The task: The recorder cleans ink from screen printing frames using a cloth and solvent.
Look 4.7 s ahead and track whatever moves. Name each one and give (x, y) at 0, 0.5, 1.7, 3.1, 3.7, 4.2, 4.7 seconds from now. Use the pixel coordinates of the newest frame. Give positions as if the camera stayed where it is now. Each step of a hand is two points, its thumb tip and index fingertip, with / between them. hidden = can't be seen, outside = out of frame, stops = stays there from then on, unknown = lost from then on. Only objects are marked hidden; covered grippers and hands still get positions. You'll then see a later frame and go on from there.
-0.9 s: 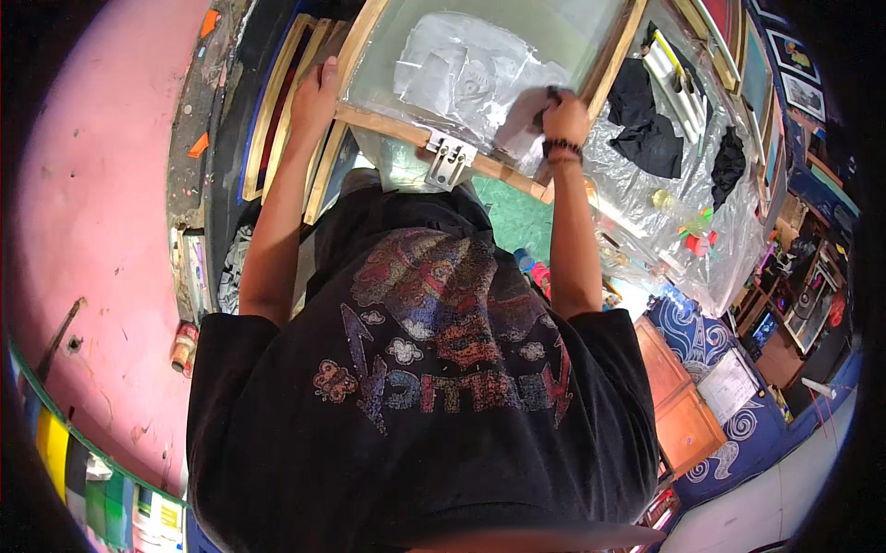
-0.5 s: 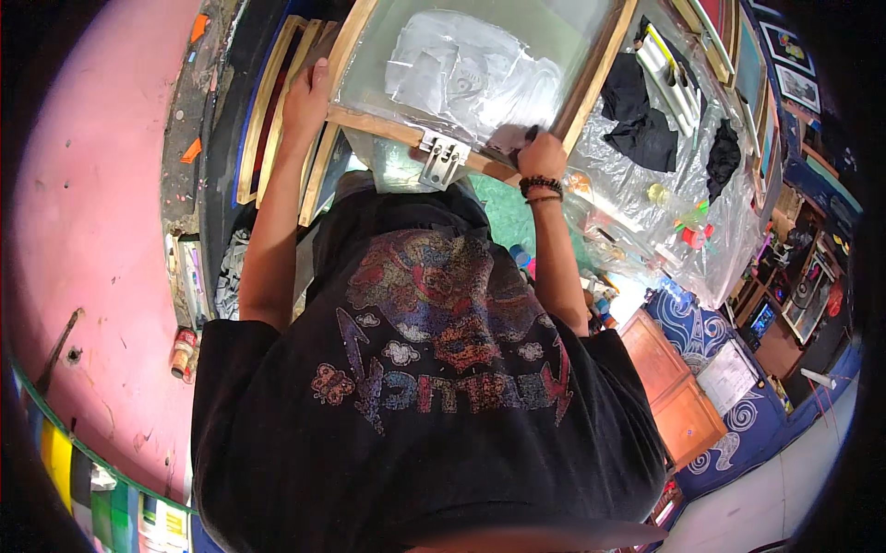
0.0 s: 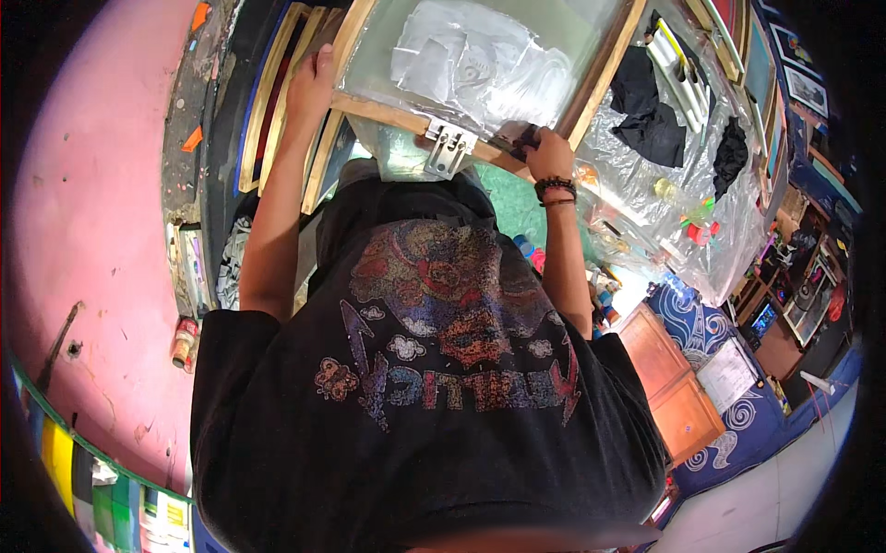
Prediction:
small dark cleaning rag: (526, 140) (497, 123) (403, 33) (471, 50) (451, 16) (437, 28) outside
right hand: (528, 141)/(537, 137) (510, 142)/(497, 135) (424, 53)/(407, 46) (494, 64)/(477, 54) (470, 44)/(455, 31) (467, 41)/(452, 31) outside

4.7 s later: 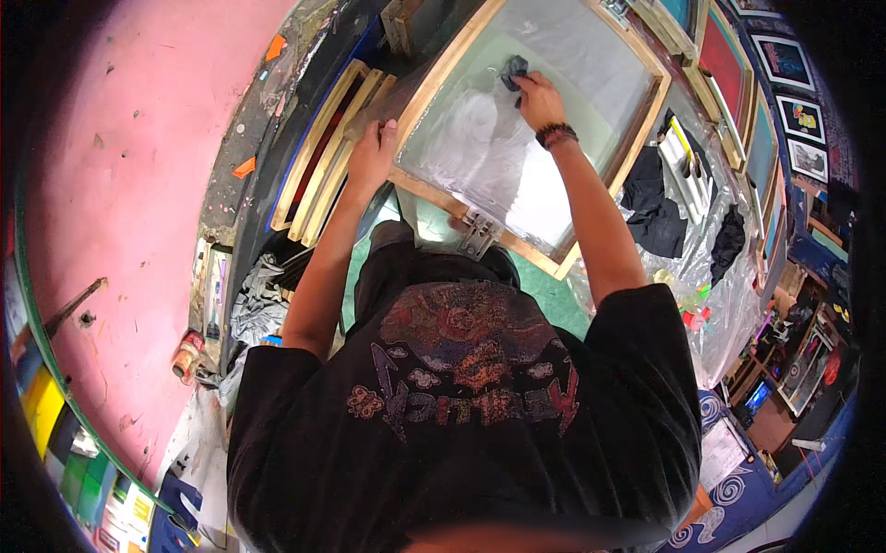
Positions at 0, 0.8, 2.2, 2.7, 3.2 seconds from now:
small dark cleaning rag: (514, 72) (474, 75) (522, 99) (545, 102) (554, 143)
right hand: (520, 92)/(509, 80) (504, 95)/(484, 82) (519, 109)/(523, 105) (531, 108)/(533, 105) (534, 161)/(540, 150)

